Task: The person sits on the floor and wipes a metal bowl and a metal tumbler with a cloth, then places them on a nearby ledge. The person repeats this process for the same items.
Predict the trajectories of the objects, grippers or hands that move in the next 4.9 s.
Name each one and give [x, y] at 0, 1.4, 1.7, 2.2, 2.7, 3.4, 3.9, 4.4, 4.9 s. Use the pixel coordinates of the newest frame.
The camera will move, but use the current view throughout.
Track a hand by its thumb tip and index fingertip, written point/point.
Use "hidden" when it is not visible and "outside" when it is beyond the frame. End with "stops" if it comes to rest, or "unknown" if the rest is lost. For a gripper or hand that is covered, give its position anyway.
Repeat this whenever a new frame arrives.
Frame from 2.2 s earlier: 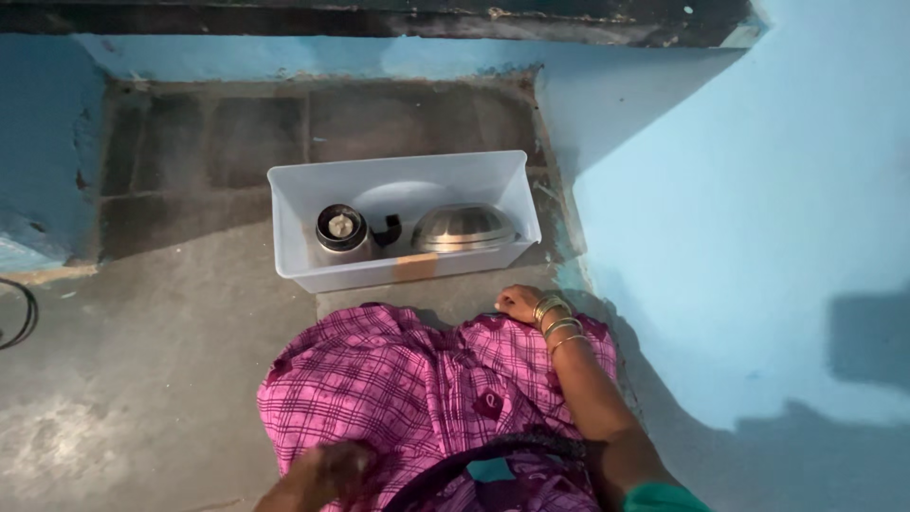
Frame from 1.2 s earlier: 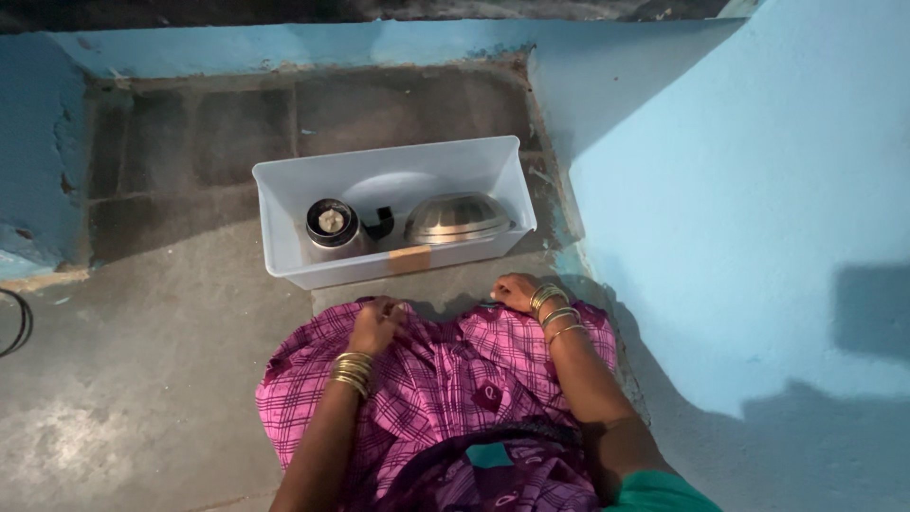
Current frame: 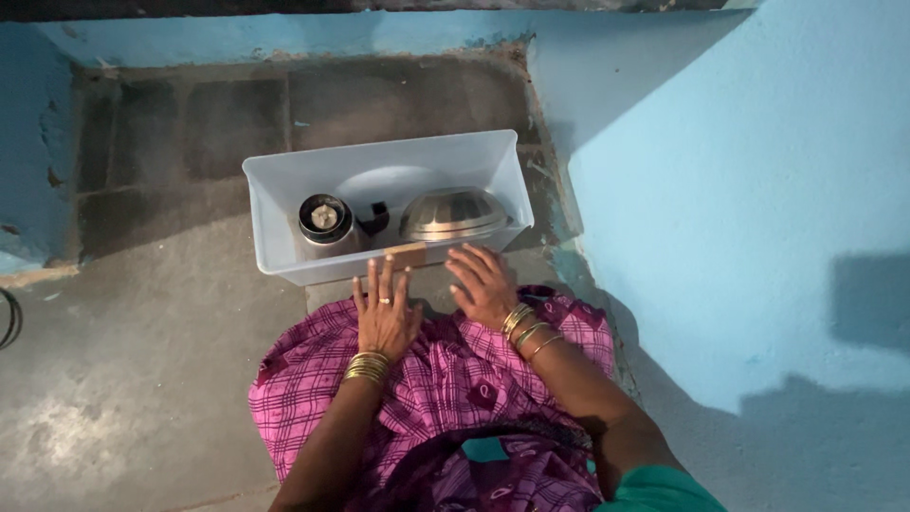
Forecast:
steel bowl: [454, 216] [454, 216] [454, 216] [448, 207] [447, 210] [467, 178] [424, 259] [423, 266] [416, 271]
left hand: [419, 306]/[405, 270] [423, 302]/[409, 255] [423, 301]/[410, 255] [390, 264]/[357, 230] [374, 247]/[349, 228] [385, 248]/[343, 213] [462, 331]/[479, 288] [448, 308]/[441, 250] [468, 334]/[452, 279]
right hand: [454, 288]/[450, 263] [460, 248]/[467, 214] [456, 242]/[463, 207] [478, 226]/[476, 194] [487, 223]/[480, 187] [527, 211]/[509, 204] [489, 241]/[474, 243] [495, 243]/[473, 241] [482, 249]/[463, 251]

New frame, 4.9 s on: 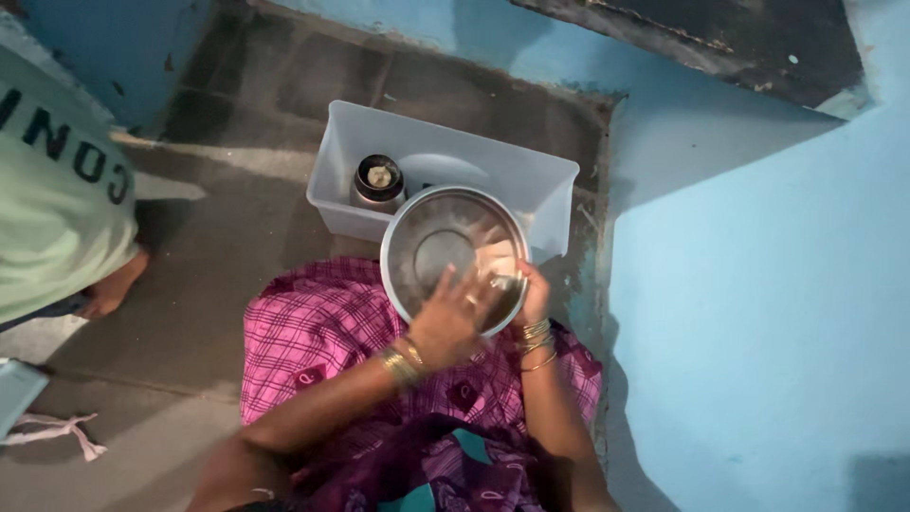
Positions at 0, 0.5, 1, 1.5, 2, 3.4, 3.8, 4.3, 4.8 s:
steel bowl: [454, 260] [431, 275] [451, 286] [452, 292] [469, 272] [465, 276] [475, 263] [479, 268] [443, 241]
left hand: [489, 332]/[494, 275] [480, 341]/[497, 290] [485, 352]/[512, 306] [495, 361]/[518, 309] [466, 308]/[454, 258] [499, 308]/[498, 264] [492, 308]/[497, 267] [475, 299]/[488, 293] [374, 224]/[427, 217]
right hand: [522, 263]/[503, 259] [512, 273]/[495, 269] [514, 273]/[504, 274] [526, 283]/[504, 277] [538, 279]/[522, 272] [498, 299]/[500, 258] [482, 289]/[491, 250] [481, 299]/[476, 264] [510, 287]/[524, 236]

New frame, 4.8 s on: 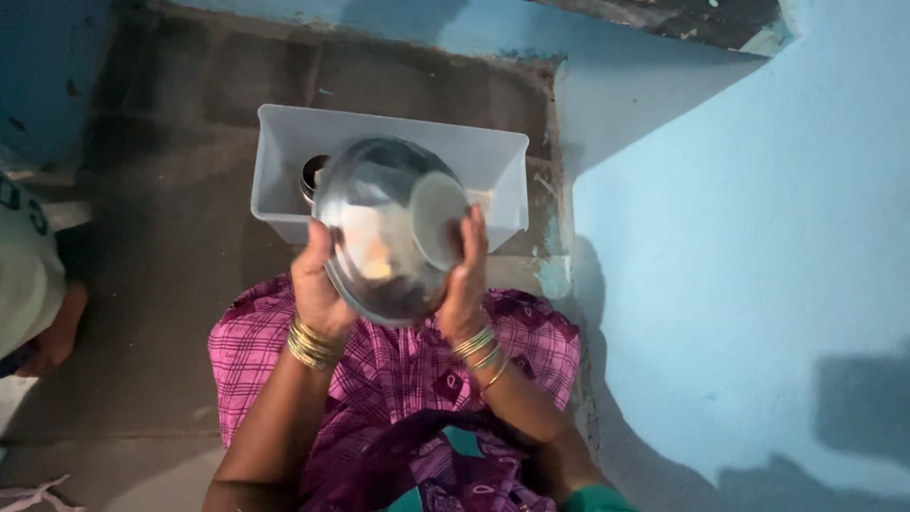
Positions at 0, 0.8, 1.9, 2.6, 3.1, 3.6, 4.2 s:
steel bowl: [390, 230] [445, 240] [446, 308] [430, 262] [402, 185] [695, 77] outside
left hand: [313, 224]/[370, 208] [394, 269]/[407, 273] [414, 297]/[418, 255] [387, 272]/[389, 209] [349, 240]/[347, 213] [340, 251]/[369, 224] [331, 246]/[351, 241]
right hand: [464, 267]/[472, 214] [501, 254]/[493, 213] [390, 267]/[348, 256] [477, 203]/[463, 187] [466, 211]/[460, 207] [652, 193]/[656, 185] [753, 7]/outside

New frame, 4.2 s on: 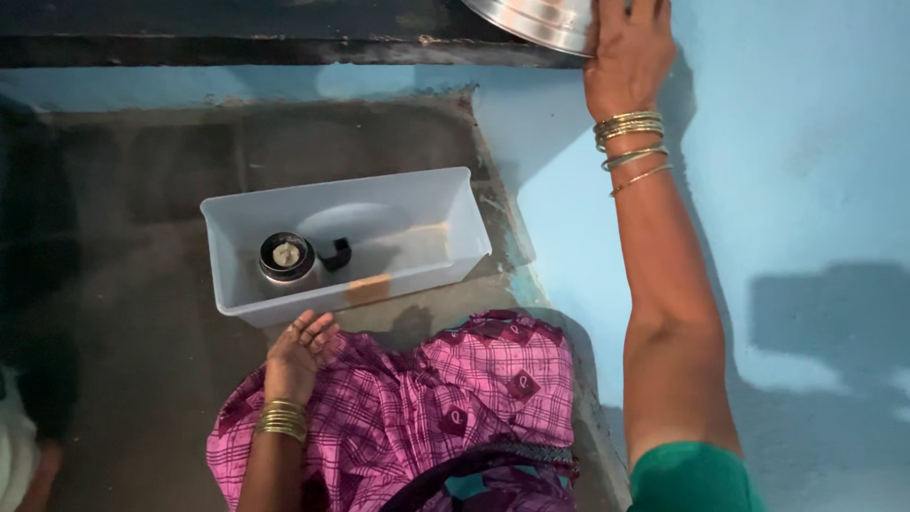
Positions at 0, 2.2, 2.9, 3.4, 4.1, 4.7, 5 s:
steel bowl: [537, 17] hidden [511, 51] stops
steel mixer jar with black handle: [289, 262] [289, 262] [276, 272] [264, 267] [346, 337] [365, 339] [367, 342]
left hand: [290, 325]/[310, 313] [299, 327]/[315, 316] [313, 332]/[324, 316] [321, 331]/[333, 318] [256, 338]/[294, 331] [315, 332]/[343, 334] [312, 327]/[339, 310]

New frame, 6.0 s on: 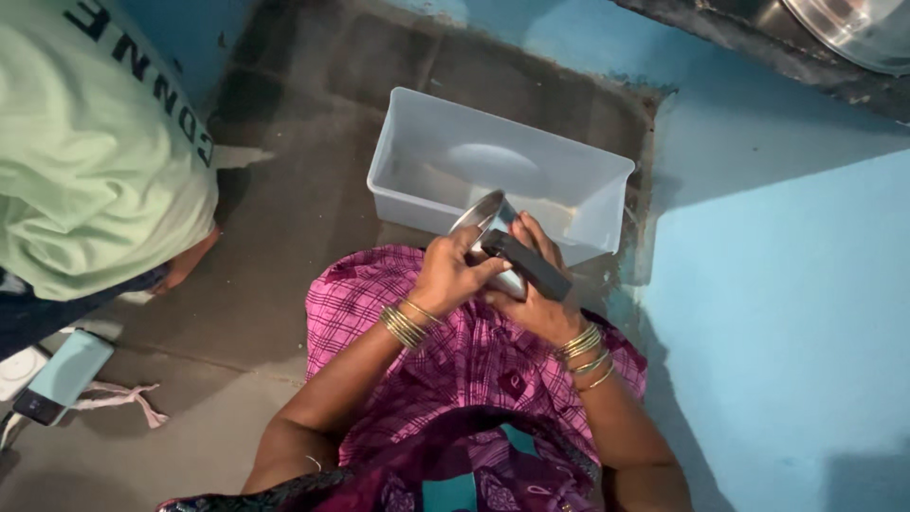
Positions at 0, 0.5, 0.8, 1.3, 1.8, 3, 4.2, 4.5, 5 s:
steel mixer jar with black handle: [505, 256] [545, 292] [514, 232] [486, 257] [477, 266] [479, 268] [537, 225] [590, 79] outside
left hand: [505, 265]/[493, 233] [493, 272]/[492, 257] [456, 216]/[479, 212] [446, 204]/[456, 208] [436, 203]/[457, 215] [424, 197]/[440, 186] [409, 204]/[430, 197] [435, 241]/[443, 246] [443, 243]/[452, 247]
right hand: [482, 297]/[520, 223] [557, 277]/[509, 245] [598, 249]/[556, 222] [452, 321]/[453, 281] [457, 337]/[451, 291] [589, 264]/[585, 242] [645, 272]/[654, 224] unknown

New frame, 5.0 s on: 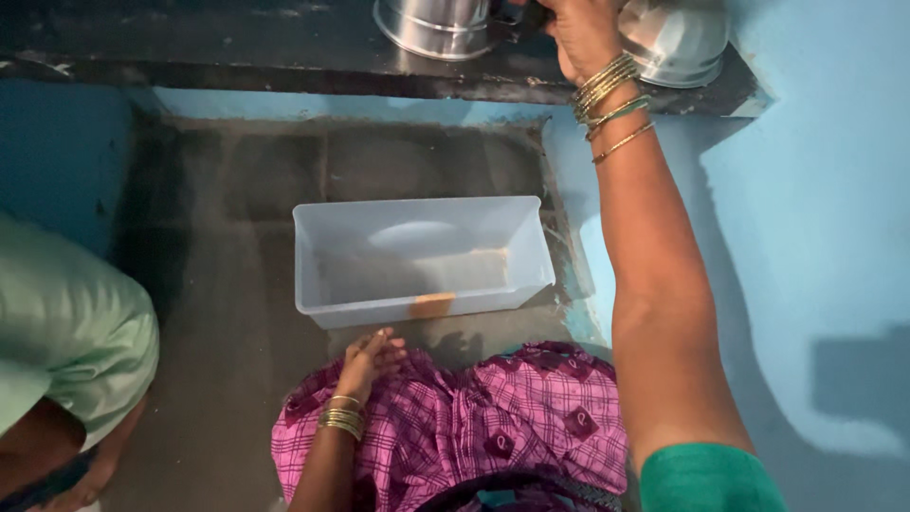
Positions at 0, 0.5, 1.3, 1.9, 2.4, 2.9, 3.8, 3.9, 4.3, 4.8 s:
left hand: [379, 333]/[390, 332] [378, 336]/[389, 334] [372, 354]/[384, 348] [372, 361]/[379, 359] [365, 345]/[380, 344] [392, 343]/[405, 353] [380, 353]/[385, 349] [382, 353]/[384, 348] [384, 354]/[377, 353] [391, 358]/[381, 359]
right hand: outside outside [526, 309]/[519, 302] [511, 349]/[511, 343] stops

